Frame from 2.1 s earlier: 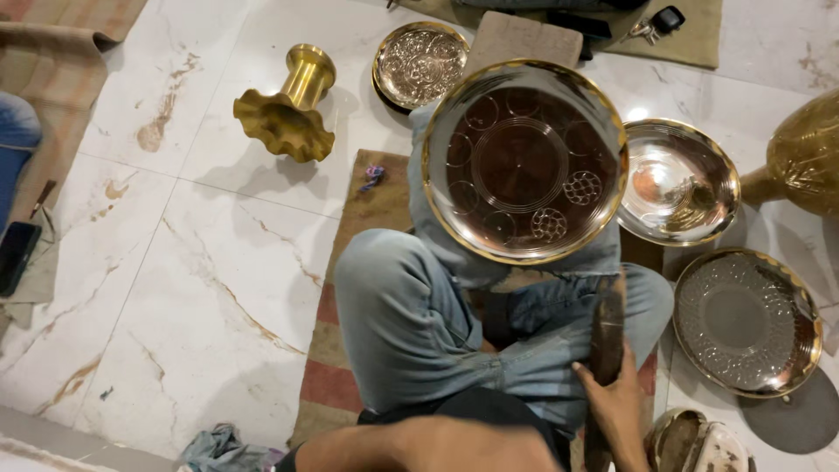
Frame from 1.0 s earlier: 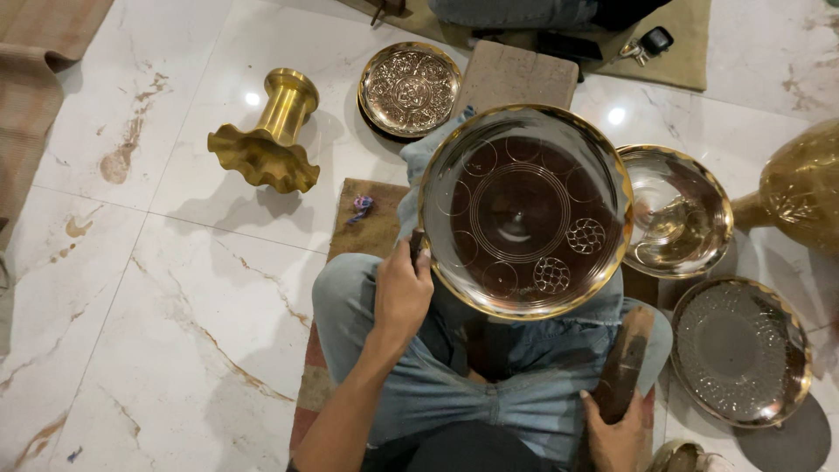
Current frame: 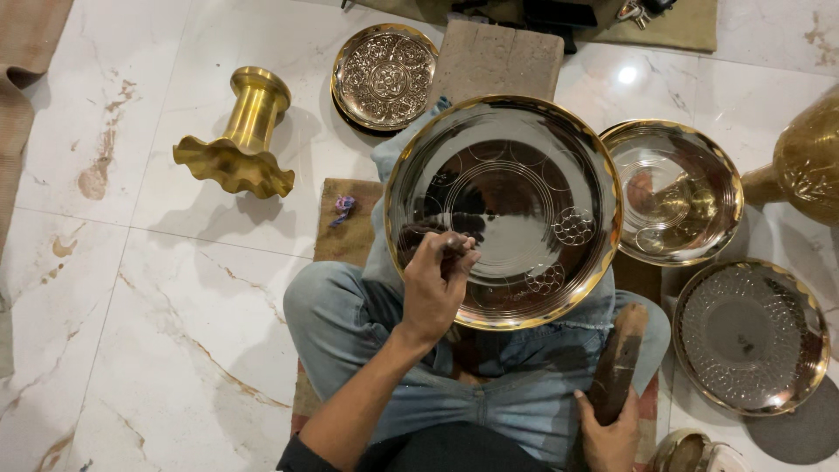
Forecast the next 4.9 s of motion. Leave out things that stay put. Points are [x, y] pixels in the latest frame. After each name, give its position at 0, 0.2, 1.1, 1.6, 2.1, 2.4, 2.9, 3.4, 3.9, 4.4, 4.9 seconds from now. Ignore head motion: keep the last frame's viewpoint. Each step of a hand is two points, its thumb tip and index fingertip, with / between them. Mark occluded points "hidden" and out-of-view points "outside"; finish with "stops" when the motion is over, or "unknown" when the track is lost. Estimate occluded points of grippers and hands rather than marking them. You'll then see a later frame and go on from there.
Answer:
long wooden mallet stick: [608, 391] [610, 391] [652, 367] [665, 360] [660, 285] [613, 259] [607, 247] [533, 193] [605, 228] [649, 306] [626, 333]
small metal chisel: [452, 249] [446, 248] [538, 271] [532, 290] [510, 262] [480, 256] [455, 277] [445, 265] [458, 261] [511, 260] [503, 256]
left hand: [476, 255]/[464, 241] [473, 254]/[460, 240] [526, 291]/[566, 259] [512, 303]/[555, 285] [499, 278]/[530, 249] [481, 269]/[487, 242] [474, 269]/[458, 263] [469, 266]/[451, 262] [477, 261]/[465, 254] [507, 278]/[519, 254] [510, 272]/[524, 240]
right hand: [579, 389]/[618, 372] [581, 392]/[614, 378] [604, 383]/[665, 350] [613, 358]/[648, 347] [629, 321]/[655, 257] [612, 274]/[585, 201] [586, 247]/[508, 209] [551, 237]/[512, 154] [595, 246]/[527, 194] [628, 314]/[636, 248] [610, 353]/[647, 292]

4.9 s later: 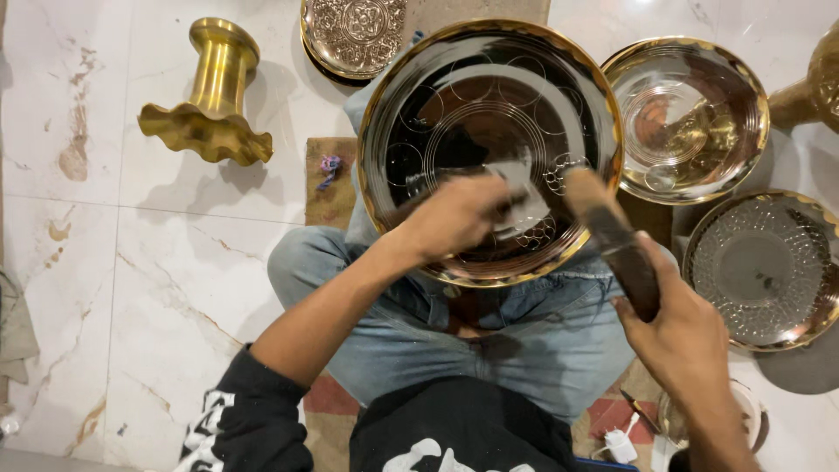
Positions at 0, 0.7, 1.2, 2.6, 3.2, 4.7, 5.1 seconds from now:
long wooden mallet stick: [636, 278] [643, 270] [632, 239] [597, 182] [657, 273] [676, 242] [595, 160]
small metal chisel: [502, 206] [515, 223] [488, 220] [452, 226] [519, 239] [509, 224] [468, 214]
left hand: [510, 222]/[524, 186] [502, 243]/[536, 210] [480, 234]/[496, 198] [473, 233]/[458, 221] [508, 263]/[531, 232] [497, 242]/[527, 210] [469, 235]/[470, 201]
right hand: [619, 299]/[660, 233] [612, 291]/[658, 231] [629, 254]/[610, 173] [595, 201]/[527, 142] [612, 296]/[646, 253] [611, 280]/[650, 232] [623, 208]/[571, 151]

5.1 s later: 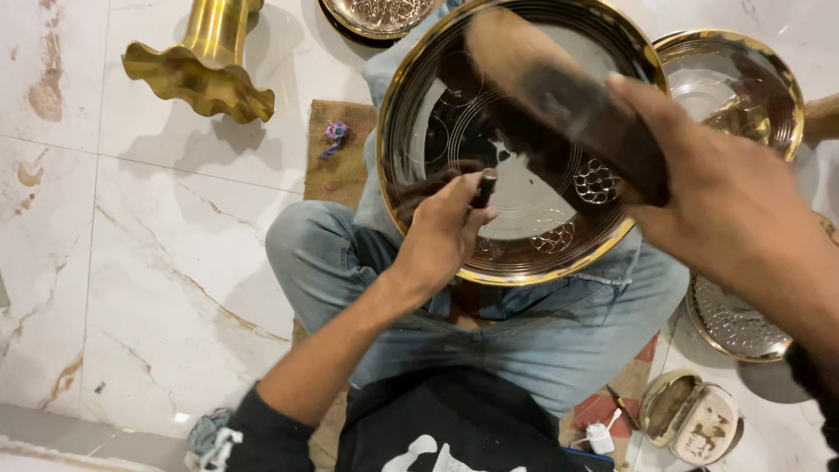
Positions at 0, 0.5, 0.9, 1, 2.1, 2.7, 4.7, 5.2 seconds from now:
long wooden mallet stick: [629, 147] [621, 171] [624, 183] [648, 186] [660, 203] [660, 320] outside outside
small metal chisel: [482, 191] [457, 216] [466, 213] [470, 211] [508, 203] [545, 236] hidden hidden
left hand: [480, 214]/[486, 179] [478, 218]/[459, 211] [494, 216]/[474, 206] [497, 215]/[475, 206] [509, 220]/[515, 193] [527, 254]/[559, 234] [591, 275]/[613, 272] unknown
right hand: [652, 201]/[604, 134] [599, 193]/[507, 128] [634, 205]/[581, 142] [649, 195]/[585, 131] [664, 223]/[657, 137] [615, 322]/[669, 297] unknown

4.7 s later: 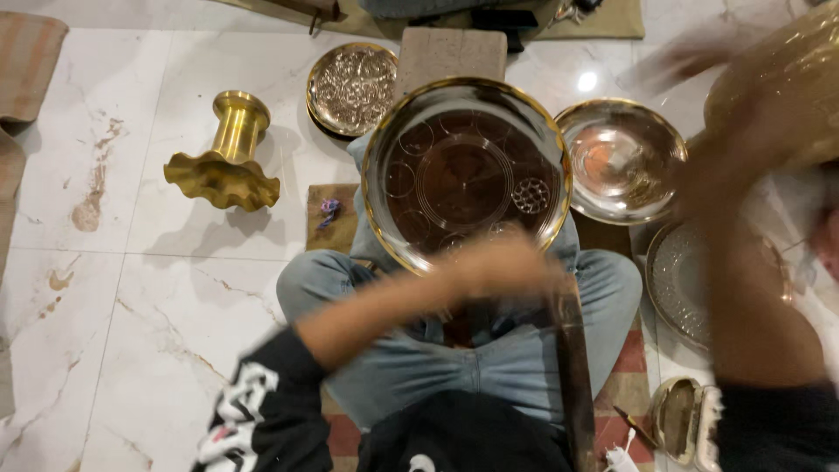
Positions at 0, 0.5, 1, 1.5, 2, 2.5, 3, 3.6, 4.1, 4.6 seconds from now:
long wooden mallet stick: [574, 374] [574, 374] [574, 374] [580, 375] [635, 250] [577, 194] [624, 240] [604, 278] [589, 217] [550, 177]
small metal chisel: hidden hidden hidden [476, 206] [489, 219] [463, 218] [500, 234] [499, 230] [482, 223] [440, 230]

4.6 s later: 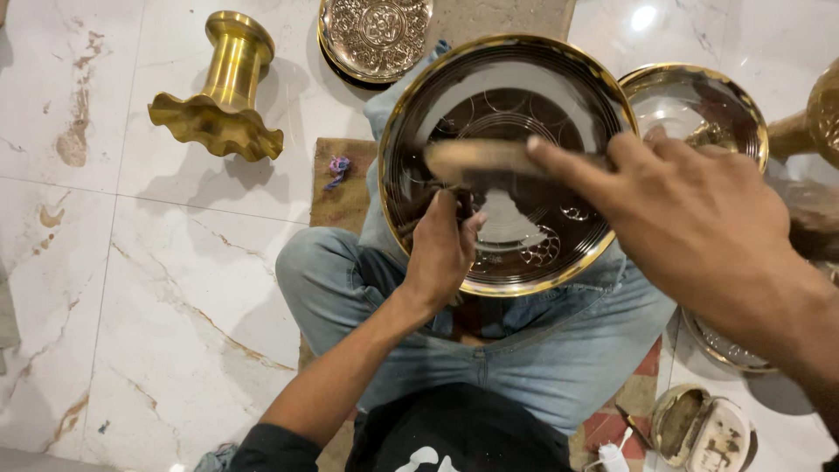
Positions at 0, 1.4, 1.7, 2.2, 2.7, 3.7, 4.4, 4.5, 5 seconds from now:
long wooden mallet stick: [623, 181] [682, 302] [652, 273] [608, 168] [593, 186] [629, 284] [661, 270] [615, 251] [603, 215]
small metal chisel: [463, 206] [531, 218] [526, 215] [475, 199] [437, 224] [516, 232] [507, 213] [505, 214] [472, 212]
left hand: [477, 213]/[464, 184] [512, 240]/[553, 211] [507, 236]/[541, 206] [475, 218]/[483, 183] [458, 224]/[443, 223] [502, 249]/[528, 223] [496, 235]/[524, 197] [496, 234]/[524, 196] [467, 230]/[481, 193]
right hand: [611, 195]/[551, 139] [620, 301]/[703, 274] [609, 294]/[648, 244] [624, 217]/[598, 124] [571, 197]/[487, 156] [602, 297]/[654, 248] [608, 273]/[647, 238] [607, 275]/[643, 226] [626, 242]/[594, 177]

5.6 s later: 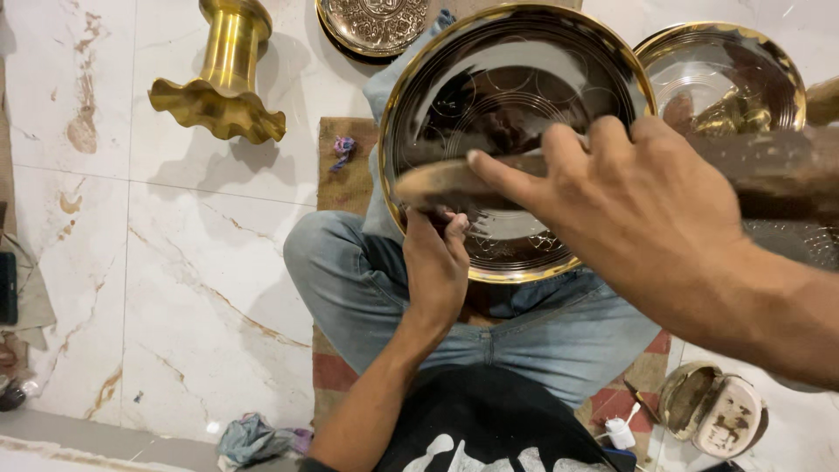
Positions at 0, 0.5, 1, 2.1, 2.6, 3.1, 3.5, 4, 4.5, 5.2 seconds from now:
long wooden mallet stick: [623, 177] [593, 162] [638, 228] [665, 189] [604, 170] [623, 192] [648, 217] [663, 290] [721, 241] [630, 389]
small metal chisel: [442, 219] [461, 199] [510, 206] [486, 193] [466, 201] [445, 214] [404, 195] [427, 197] [503, 191] [564, 271]
left hand: [458, 212]/[441, 211] [478, 210]/[466, 196] [497, 225]/[510, 203] [488, 211]/[496, 175] [462, 219]/[471, 183] [462, 211]/[445, 203] [435, 193]/[411, 178] [457, 200]/[437, 188] [526, 209]/[526, 176] [532, 277]/[581, 276]
right hand: [568, 175]/[471, 134] [623, 195]/[551, 123] [613, 247]/[639, 177] [614, 225]/[650, 156] [613, 200]/[572, 116] [600, 202]/[510, 130] [603, 235]/[673, 170] [623, 296]/[598, 237] [671, 262]/[748, 211] [618, 396]/[654, 362]

